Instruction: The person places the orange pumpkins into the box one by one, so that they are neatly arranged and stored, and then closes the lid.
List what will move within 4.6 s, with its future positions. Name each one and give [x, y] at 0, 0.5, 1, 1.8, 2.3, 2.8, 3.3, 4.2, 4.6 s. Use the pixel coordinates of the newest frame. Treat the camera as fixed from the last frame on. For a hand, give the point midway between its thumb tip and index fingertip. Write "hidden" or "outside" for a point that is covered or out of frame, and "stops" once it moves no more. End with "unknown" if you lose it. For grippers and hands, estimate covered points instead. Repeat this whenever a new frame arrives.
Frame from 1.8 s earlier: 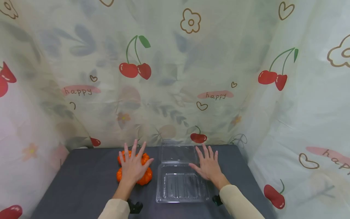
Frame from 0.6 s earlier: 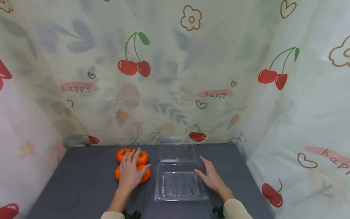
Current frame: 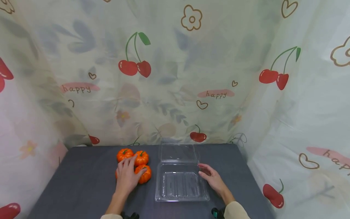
small orange pumpkin: [144, 174] [144, 174] [145, 174] [147, 172] [146, 160] [150, 154] [158, 153] [175, 154] [182, 159]
left hand: [143, 160] [143, 166] [144, 170] [148, 168] [149, 157] [153, 151] [160, 149] [177, 148] [183, 155]

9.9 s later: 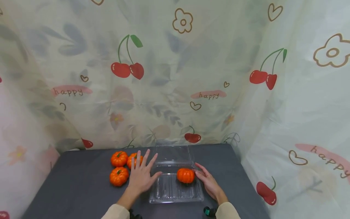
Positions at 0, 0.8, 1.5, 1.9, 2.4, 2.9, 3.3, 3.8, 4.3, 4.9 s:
small orange pumpkin: [119, 176] [119, 176] [119, 176] [119, 176] [121, 175] [128, 176] [130, 175] [132, 163] [144, 155] [160, 159]
left hand: [160, 161] [137, 161] [119, 165] [116, 168] [121, 169] [131, 169] [134, 168] [136, 159] [146, 154] [162, 159]

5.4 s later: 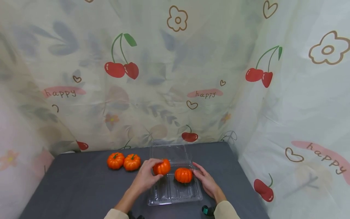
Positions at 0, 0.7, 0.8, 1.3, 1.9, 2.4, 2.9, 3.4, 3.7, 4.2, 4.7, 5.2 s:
small orange pumpkin: [161, 167] [164, 173] [164, 174] [163, 176] [164, 177] [164, 177] [162, 177] stops
left hand: [164, 167] [166, 172] [166, 172] [165, 175] [167, 174] [166, 175] [165, 171] [163, 164] [158, 160] [151, 156] [145, 155] [143, 157]

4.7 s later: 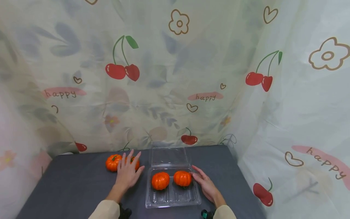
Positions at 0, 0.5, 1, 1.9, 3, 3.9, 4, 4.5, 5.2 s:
small orange pumpkin: [132, 164] [132, 164] [132, 163] [133, 165] [136, 163] [146, 162] [149, 163] [160, 168] [174, 180]
left hand: [144, 157] [142, 159] [139, 162] [140, 161] [141, 160] [149, 160] [151, 161] [161, 166] [173, 177]

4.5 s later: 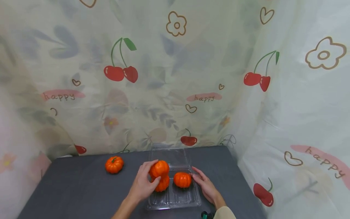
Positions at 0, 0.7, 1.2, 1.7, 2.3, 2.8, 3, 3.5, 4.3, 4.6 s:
small orange pumpkin: [159, 170] [173, 181] [179, 187] [182, 192] [182, 194] stops
left hand: [161, 167] [172, 178] [177, 184] [181, 188] [182, 191] [184, 191] [183, 191] [184, 191] [176, 173] [172, 169]

